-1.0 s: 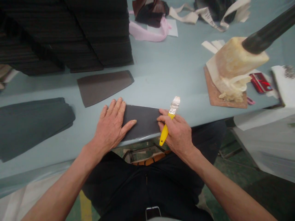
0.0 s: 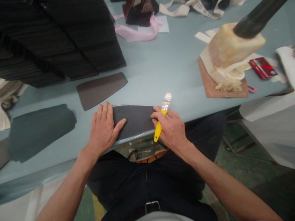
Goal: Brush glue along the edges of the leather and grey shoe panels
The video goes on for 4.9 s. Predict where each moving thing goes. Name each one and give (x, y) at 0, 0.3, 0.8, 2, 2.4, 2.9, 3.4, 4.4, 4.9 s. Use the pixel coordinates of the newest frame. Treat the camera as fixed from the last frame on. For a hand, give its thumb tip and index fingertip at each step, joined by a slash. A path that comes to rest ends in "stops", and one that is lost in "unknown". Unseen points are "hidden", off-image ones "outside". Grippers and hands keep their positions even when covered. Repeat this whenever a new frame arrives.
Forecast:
left hand: (123, 119)/(110, 105) (123, 117)/(108, 105) (116, 112)/(109, 108) (110, 103)/(106, 106) (108, 104)/(105, 102) (128, 124)/(126, 108) (120, 117)/(111, 103) (156, 129)/(151, 108) (153, 127)/(147, 107)

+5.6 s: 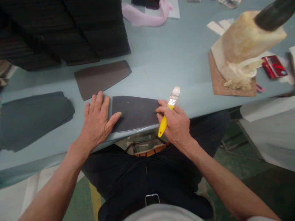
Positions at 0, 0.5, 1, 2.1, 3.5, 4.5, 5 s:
yellow-handled glue brush: (169, 111) (169, 111) (169, 112) (167, 114) (169, 110) (192, 101) (191, 101)
left hand: (118, 112)/(109, 97) (100, 127)/(100, 123) (106, 136)/(101, 129) (102, 139)/(97, 134) (123, 119)/(122, 113) (154, 123)/(157, 99) (159, 120)/(157, 97)
right hand: (159, 114)/(156, 112) (159, 114)/(156, 113) (159, 114)/(156, 113) (158, 114)/(155, 113) (160, 112)/(156, 111) (182, 101)/(177, 100) (182, 101)/(176, 100)

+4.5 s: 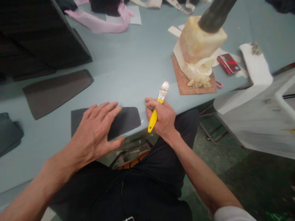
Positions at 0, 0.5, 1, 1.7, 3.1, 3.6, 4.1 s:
dark grey shoe panel: (107, 125) (105, 123) (103, 120) (105, 121) (101, 124) stops
left hand: (122, 135)/(122, 109) (126, 131)/(123, 106) (126, 126)/(122, 103) (126, 127)/(121, 103) outside outside outside
right hand: (149, 107)/(145, 107) (149, 107)/(144, 107) (149, 107)/(144, 106) (149, 109)/(145, 108) (147, 114)/(146, 110) stops

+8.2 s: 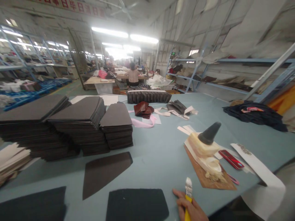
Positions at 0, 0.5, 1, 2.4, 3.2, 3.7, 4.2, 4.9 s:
yellow-handled glue brush: (188, 200) (190, 206) (193, 212) (191, 209) (176, 207) (181, 207) stops
brown leather panel with grey backing: (106, 172) (106, 172) (106, 172) (106, 172) (106, 172) (112, 167) (113, 167) (135, 162)

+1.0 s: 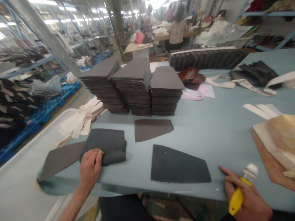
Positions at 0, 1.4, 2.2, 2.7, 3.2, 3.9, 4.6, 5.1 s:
yellow-handled glue brush: (242, 188) (241, 185) (220, 176) (228, 179) (225, 177) (228, 178) stops
brown leather panel with grey backing: (153, 129) (153, 129) (153, 129) (154, 126) (155, 126) (174, 127) (176, 128) (177, 122)
left hand: (99, 153)/(102, 155) (150, 172)/(147, 161) (159, 168)/(158, 160) (150, 136)/(144, 126) (151, 135)/(146, 127) (168, 135)/(165, 125) (166, 133)/(167, 129) (170, 125)/(166, 124)
right hand: (224, 177)/(223, 175) (225, 177)/(223, 176) (205, 171)/(205, 169) (209, 170)/(211, 168) (209, 169)/(211, 170) (212, 169)/(212, 169) stops

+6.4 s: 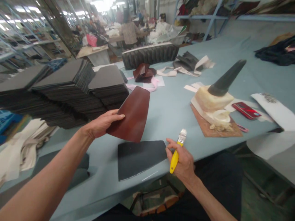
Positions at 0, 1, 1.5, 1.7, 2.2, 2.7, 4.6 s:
yellow-handled glue brush: (177, 150) (181, 142) (167, 140) (166, 138) (167, 133) (174, 129) (193, 142)
brown leather panel with grey backing: (133, 115) (154, 150) (150, 181) (132, 166) (137, 156) (133, 143) (108, 75)
left hand: (128, 117)/(130, 117) (142, 149)/(148, 146) (147, 167)/(152, 177) (140, 168)/(154, 168) (105, 178)/(126, 164) (115, 157)/(117, 155) (84, 78)/(91, 82)
right hand: (168, 148)/(168, 148) (161, 143)/(170, 136) (149, 144)/(155, 136) (147, 138)/(159, 137) (152, 131)/(160, 131) (157, 128)/(167, 129) (182, 142)/(182, 142)

